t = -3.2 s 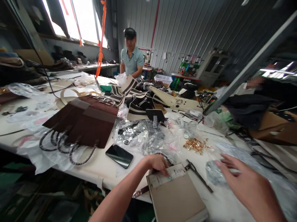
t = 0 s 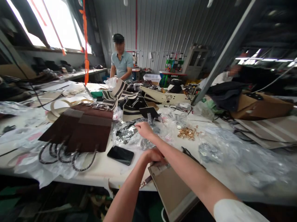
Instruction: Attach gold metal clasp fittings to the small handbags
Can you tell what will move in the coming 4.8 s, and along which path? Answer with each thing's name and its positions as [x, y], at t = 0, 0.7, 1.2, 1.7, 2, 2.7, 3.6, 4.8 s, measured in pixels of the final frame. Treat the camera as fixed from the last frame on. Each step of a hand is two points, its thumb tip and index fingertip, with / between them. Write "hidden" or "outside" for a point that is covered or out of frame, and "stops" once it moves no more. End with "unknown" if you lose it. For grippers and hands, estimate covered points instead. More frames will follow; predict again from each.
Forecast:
small beige handbag: [173, 190] [180, 181] [177, 156] [175, 164] [173, 164] [173, 163] [172, 148] [174, 163]
left hand: [168, 167]/[168, 163] [171, 164]/[164, 162] [168, 161]/[163, 158] stops
right hand: [137, 128]/[134, 128] [164, 131]/[159, 125] [163, 129]/[161, 123] [161, 117]/[161, 119] [161, 127]/[162, 129] [166, 133]/[162, 126] [177, 139]/[171, 137] [177, 165]/[175, 161]

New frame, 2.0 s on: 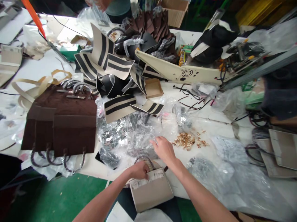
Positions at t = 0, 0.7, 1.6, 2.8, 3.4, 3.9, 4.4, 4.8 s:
small beige handbag: [151, 189] [151, 187] [150, 189] [155, 178] [151, 199] [150, 202] [147, 203] [146, 201]
dark metal hand tool: [178, 170] [178, 170] [178, 170] [178, 170] [175, 164] [188, 204] [153, 209] [151, 206]
right hand: [152, 140]/[154, 141] [158, 142]/[157, 130] [163, 171]/[158, 166] [156, 185]/[156, 180] [174, 168]/[174, 163] [193, 202]/[192, 201] [156, 212]/[158, 208] [152, 203]/[153, 202]

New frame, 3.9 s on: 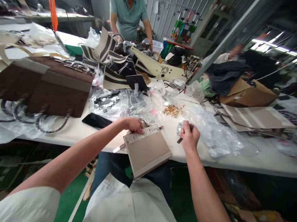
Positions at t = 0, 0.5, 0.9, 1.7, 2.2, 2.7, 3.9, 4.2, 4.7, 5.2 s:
dark metal hand tool: [184, 134] [153, 129] [150, 128] [152, 129] [150, 132] [147, 128] [147, 131] [143, 130] [147, 131] [151, 123]
right hand: [186, 120]/[186, 130] [157, 115]/[157, 130] [153, 115]/[152, 125] [160, 115]/[160, 130] [155, 112]/[159, 127] [142, 108]/[149, 121] [148, 111]/[154, 126] [135, 104]/[145, 116] [148, 116]/[151, 131] [150, 99]/[156, 114]

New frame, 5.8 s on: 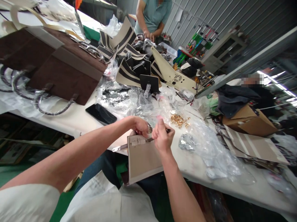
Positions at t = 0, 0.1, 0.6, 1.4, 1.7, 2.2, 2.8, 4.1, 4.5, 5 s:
small beige handbag: [145, 157] [145, 157] [145, 157] [145, 158] [144, 157] [148, 159] [151, 159] [146, 159] stops
dark metal hand tool: [157, 136] [158, 139] [157, 137] [153, 133] [157, 140] [177, 140] [175, 136] stops
left hand: [148, 143]/[144, 134] [147, 143]/[144, 134] [147, 142]/[145, 135] [146, 142]/[146, 136] [147, 142]/[144, 135] [148, 141]/[145, 135] [143, 131]/[146, 126] [132, 143]/[129, 136] [131, 143]/[128, 136] [130, 144]/[128, 138]
right hand: [161, 118]/[160, 134] [166, 124]/[164, 139] [163, 122]/[161, 138] [152, 113]/[156, 129] [163, 130]/[161, 143] [176, 118]/[179, 126] [159, 138]/[159, 129] [162, 138]/[159, 130] [162, 121]/[157, 118] [154, 122]/[153, 125]

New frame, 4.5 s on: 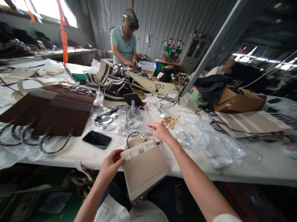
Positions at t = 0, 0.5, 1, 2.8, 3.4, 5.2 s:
small beige handbag: [145, 169] [144, 169] [143, 169] [136, 152] [139, 171] [140, 166]
right hand: [151, 129]/[146, 127] [145, 131]/[145, 134] [148, 134]/[144, 132] [144, 152]/[142, 155] [141, 150]/[141, 153] unknown

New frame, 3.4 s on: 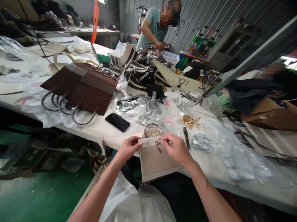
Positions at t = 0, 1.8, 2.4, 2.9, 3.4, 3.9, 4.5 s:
left hand: [143, 144]/[143, 142] [144, 147]/[145, 141] [142, 145]/[144, 140] [142, 145]/[144, 140] [143, 144]/[144, 141] [142, 145]/[144, 140] [144, 140]/[143, 135]

